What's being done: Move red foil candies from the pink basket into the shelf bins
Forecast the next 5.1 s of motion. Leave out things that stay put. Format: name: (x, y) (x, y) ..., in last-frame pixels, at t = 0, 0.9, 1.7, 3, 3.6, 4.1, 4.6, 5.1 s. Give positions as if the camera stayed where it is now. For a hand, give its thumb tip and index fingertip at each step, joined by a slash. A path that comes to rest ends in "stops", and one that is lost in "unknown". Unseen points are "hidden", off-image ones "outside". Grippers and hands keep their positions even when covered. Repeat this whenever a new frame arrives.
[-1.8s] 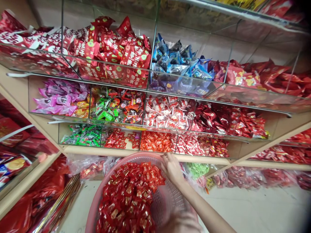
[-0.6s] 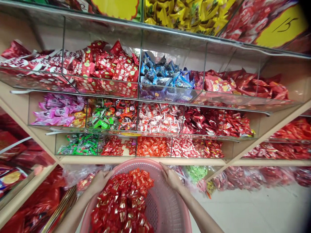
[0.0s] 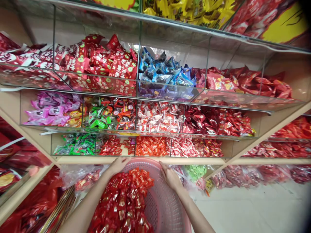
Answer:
pink plastic basket of candies: (138, 208) (139, 213) (138, 215) (141, 212) stops
small orange-red foil candy: hidden hidden hidden (148, 162) (150, 169) (151, 157) (146, 146) hidden

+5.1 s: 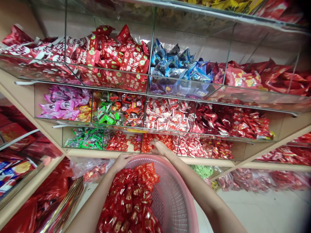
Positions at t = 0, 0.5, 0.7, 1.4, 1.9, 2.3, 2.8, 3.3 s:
small bunch of orange-red foil candies: hidden hidden (155, 183) (157, 187) (155, 146) (154, 141) hidden hidden
right hand: (152, 151)/(151, 147) (159, 181)/(157, 181) (159, 183)/(156, 186) (163, 193)/(160, 193) (153, 147)/(153, 144) (153, 146)/(153, 144) (152, 150)/(152, 146) unknown

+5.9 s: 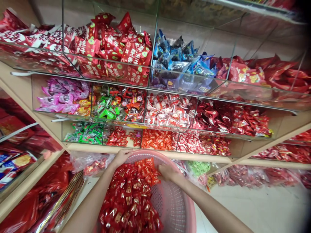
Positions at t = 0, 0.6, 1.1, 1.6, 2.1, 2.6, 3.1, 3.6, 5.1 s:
small bunch of orange-red foil candies: hidden (156, 170) (155, 165) (155, 143) (154, 141) (154, 143) (150, 148) (152, 166) hidden
right hand: (159, 177)/(159, 174) (157, 175)/(158, 175) (155, 170)/(156, 167) (154, 145)/(154, 142) (152, 146)/(153, 142) (152, 148)/(153, 144) (150, 155)/(151, 149) (153, 174)/(153, 168) unknown

